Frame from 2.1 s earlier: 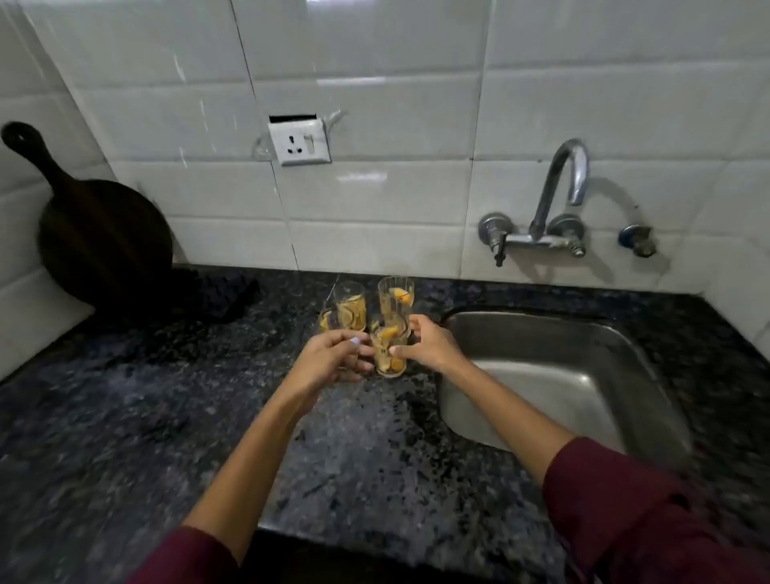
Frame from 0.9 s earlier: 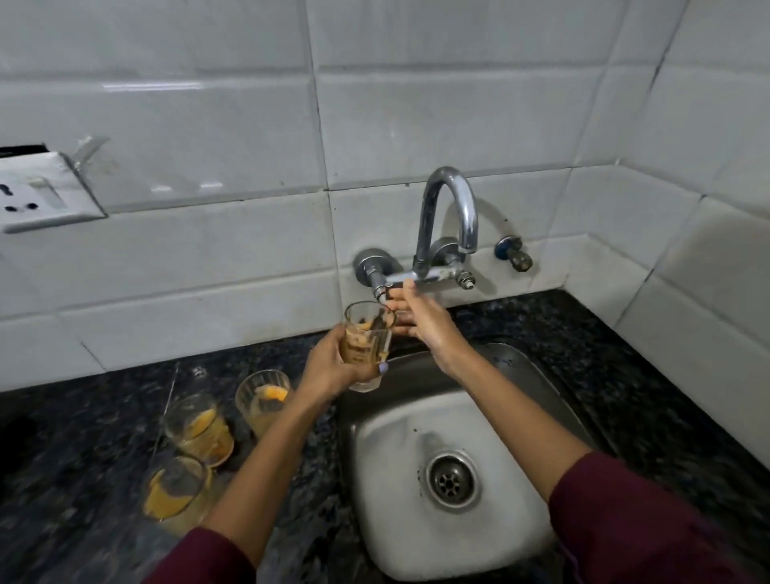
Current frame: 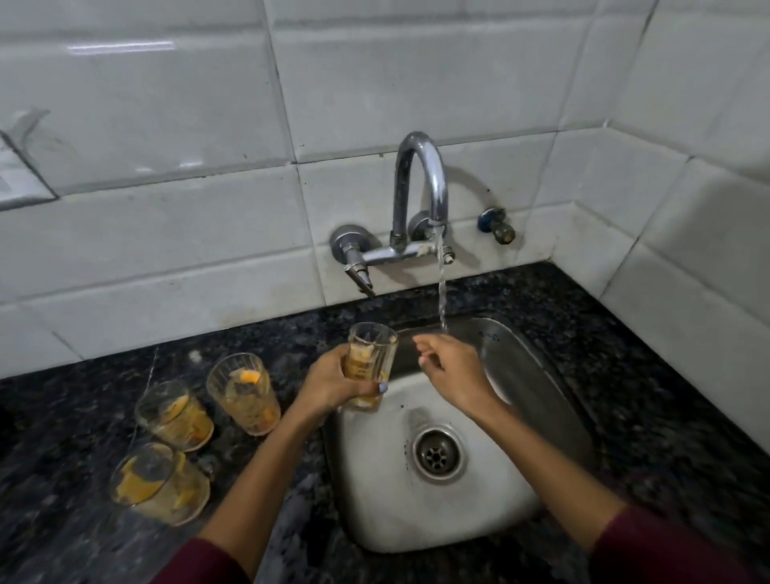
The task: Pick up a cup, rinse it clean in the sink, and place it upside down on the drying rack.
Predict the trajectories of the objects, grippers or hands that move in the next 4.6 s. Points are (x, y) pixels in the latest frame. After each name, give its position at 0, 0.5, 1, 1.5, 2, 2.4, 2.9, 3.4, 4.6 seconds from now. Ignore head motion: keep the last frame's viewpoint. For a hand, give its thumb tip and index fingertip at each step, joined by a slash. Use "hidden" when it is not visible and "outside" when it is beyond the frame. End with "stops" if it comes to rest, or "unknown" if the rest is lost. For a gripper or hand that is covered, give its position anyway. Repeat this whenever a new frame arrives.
clear drinking glass: (368, 364) (403, 345) (403, 351) (407, 359) (398, 357) (407, 353) (406, 359) (416, 402) (430, 351)
left hand: (390, 392)/(371, 361) (415, 371)/(390, 326) (391, 330)/(403, 343) (390, 339)/(395, 351) (388, 331)/(396, 346) (396, 333)/(397, 337) (394, 334)/(398, 340) (404, 368)/(417, 385) (454, 375)/(425, 333)
right hand: (424, 354)/(415, 336) (418, 352)/(409, 348) (431, 365)/(425, 362) (424, 373)/(414, 372) (418, 374)/(404, 366) (419, 346)/(406, 345) (420, 354)/(405, 350) (436, 376)/(433, 386) (437, 338)/(428, 352)

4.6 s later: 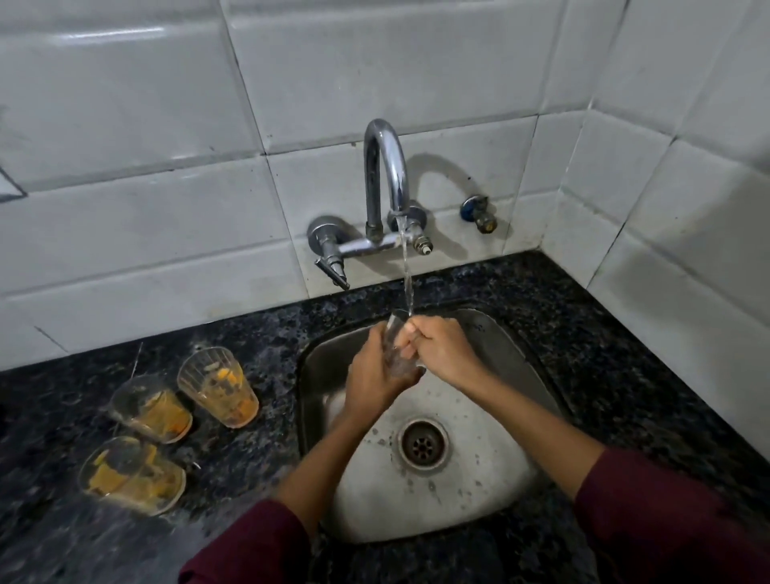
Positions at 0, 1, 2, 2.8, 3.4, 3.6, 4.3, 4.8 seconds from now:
clear drinking glass: (401, 343) (394, 361) (400, 351) (407, 360) (406, 342) (413, 359) (410, 328) (443, 359)
left hand: (425, 368)/(397, 325) (418, 362)/(421, 334) (423, 363)/(395, 317) (399, 320)/(404, 324) (408, 329)/(405, 330) (423, 341)/(408, 316) (357, 311)/(332, 294) (347, 277)/(329, 271)
right hand: (407, 330)/(398, 345) (417, 322)/(405, 339) (413, 321)/(401, 336) (407, 402)/(402, 319) (407, 382)/(399, 300) (405, 377)/(395, 347) (407, 365)/(405, 312) (456, 386)/(444, 337)

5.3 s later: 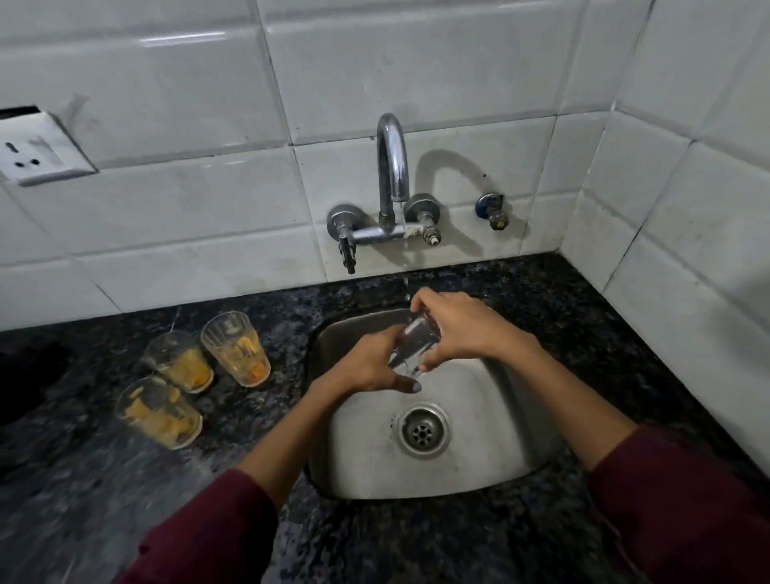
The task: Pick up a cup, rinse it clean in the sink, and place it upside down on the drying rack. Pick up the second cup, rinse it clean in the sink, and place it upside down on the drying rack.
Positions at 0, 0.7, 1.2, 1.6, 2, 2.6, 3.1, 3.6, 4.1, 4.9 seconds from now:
clear drinking glass: (414, 346) (240, 291) outside outside outside outside outside outside hidden hidden
clear drinking glass: (160, 413) (160, 413) (160, 413) (161, 412) (162, 412) (164, 411) (242, 398) (323, 356) (361, 342) (372, 307)
left hand: (418, 386)/(411, 336) (221, 337)/(201, 301) outside outside outside (179, 444)/(163, 394) (254, 419)/(243, 379) (338, 372)/(325, 345) (378, 360)/(366, 330) (363, 291)/(376, 298)
right hand: (420, 369)/(414, 312) (196, 307)/(220, 256) outside outside outside (203, 325)/(200, 312) (337, 269)/(363, 248) (347, 249)/(347, 234) (389, 315)/(379, 303) (384, 316)/(380, 313)

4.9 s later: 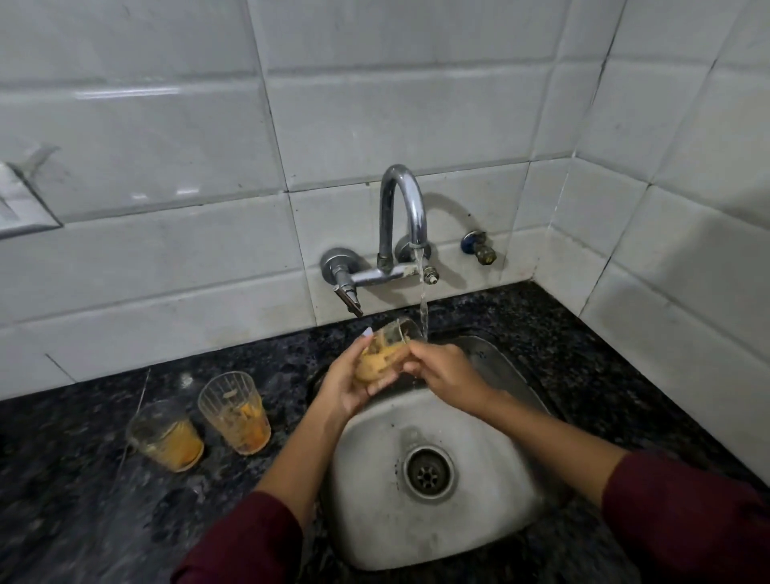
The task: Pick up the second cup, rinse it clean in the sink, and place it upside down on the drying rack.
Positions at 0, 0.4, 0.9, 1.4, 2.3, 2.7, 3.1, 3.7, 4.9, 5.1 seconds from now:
clear drinking glass: (386, 353) (391, 357) (394, 352) (398, 359) (397, 364) (403, 411) (403, 447) (414, 392) (414, 364) (413, 357)
left hand: (375, 337)/(385, 342) (382, 333)/(389, 342) (386, 327)/(387, 335) (388, 333)/(386, 339) (382, 335)/(396, 353) (397, 379)/(417, 394) (405, 406)/(420, 420) (440, 405)/(425, 375) (431, 388)/(431, 361) (430, 389)/(405, 343)
right hand: (404, 362)/(398, 359) (409, 379)/(395, 367) (412, 375)/(394, 357) (416, 384)/(396, 365) (408, 383)/(393, 371) (422, 377)/(413, 391) (426, 407)/(417, 418) (425, 353)/(418, 373) (434, 330)/(423, 343) (423, 325)/(414, 346)

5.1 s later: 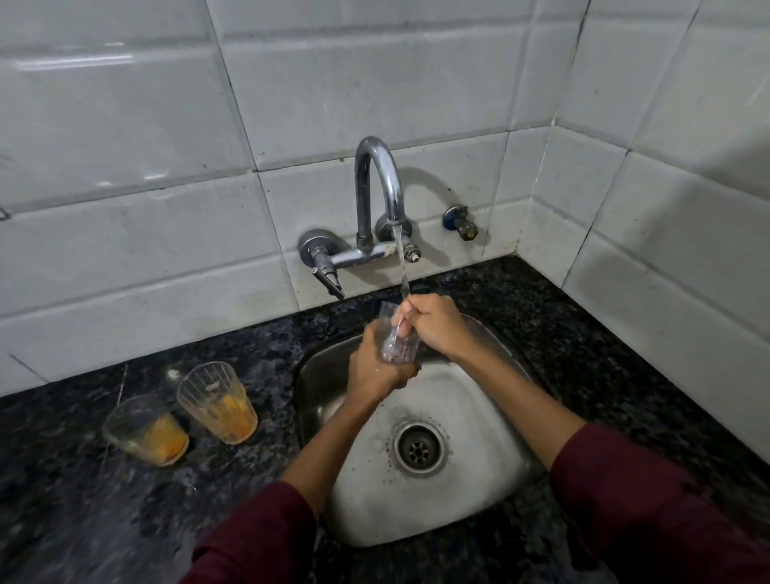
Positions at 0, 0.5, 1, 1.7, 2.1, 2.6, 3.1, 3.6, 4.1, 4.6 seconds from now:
clear drinking glass: (397, 337) (398, 352) (398, 350) (403, 407) (405, 354) (416, 359) (395, 343) (422, 340) (426, 375) (424, 364)
left hand: (415, 368)/(389, 323) (421, 375)/(409, 345) (420, 369)/(414, 343) (398, 372)/(422, 408) (399, 343)/(403, 333) (402, 350)/(400, 345) (392, 357)/(368, 299) (343, 281)/(314, 274) (356, 345)/(358, 323) (434, 395)/(412, 357)
right hand: (406, 304)/(397, 325) (410, 315)/(398, 332) (420, 316)/(408, 328) (416, 371)/(404, 368) (396, 396)/(411, 314) (401, 387)/(406, 330) (380, 379)/(385, 333) (425, 375)/(423, 321) (451, 391)/(433, 349) (426, 380)/(406, 312)

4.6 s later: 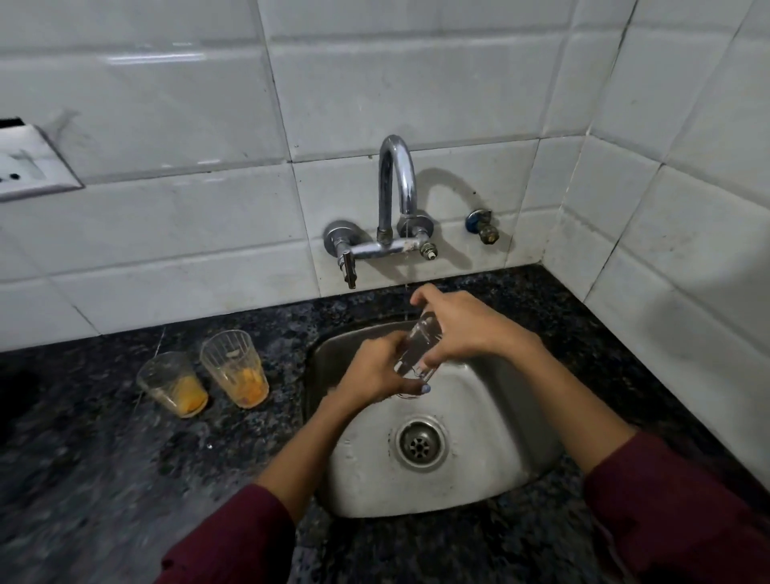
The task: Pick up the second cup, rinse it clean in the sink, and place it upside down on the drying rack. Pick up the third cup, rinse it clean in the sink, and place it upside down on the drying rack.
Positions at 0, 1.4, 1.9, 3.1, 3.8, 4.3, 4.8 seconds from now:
clear drinking glass: (420, 352) outside outside outside outside outside hidden
clear patterned drinking glass: (173, 385) hidden hidden (164, 381) (201, 401) (305, 395) (350, 375)
left hand: (429, 384)/(413, 347) outside outside (205, 398)/(154, 369) (235, 403)/(194, 368) (327, 408)/(304, 364) (375, 386)/(360, 348)
right hand: (420, 368)/(411, 303) outside outside (264, 348)/(237, 323) (346, 273)/(361, 250) (346, 267)/(349, 257) (388, 348)/(386, 324)

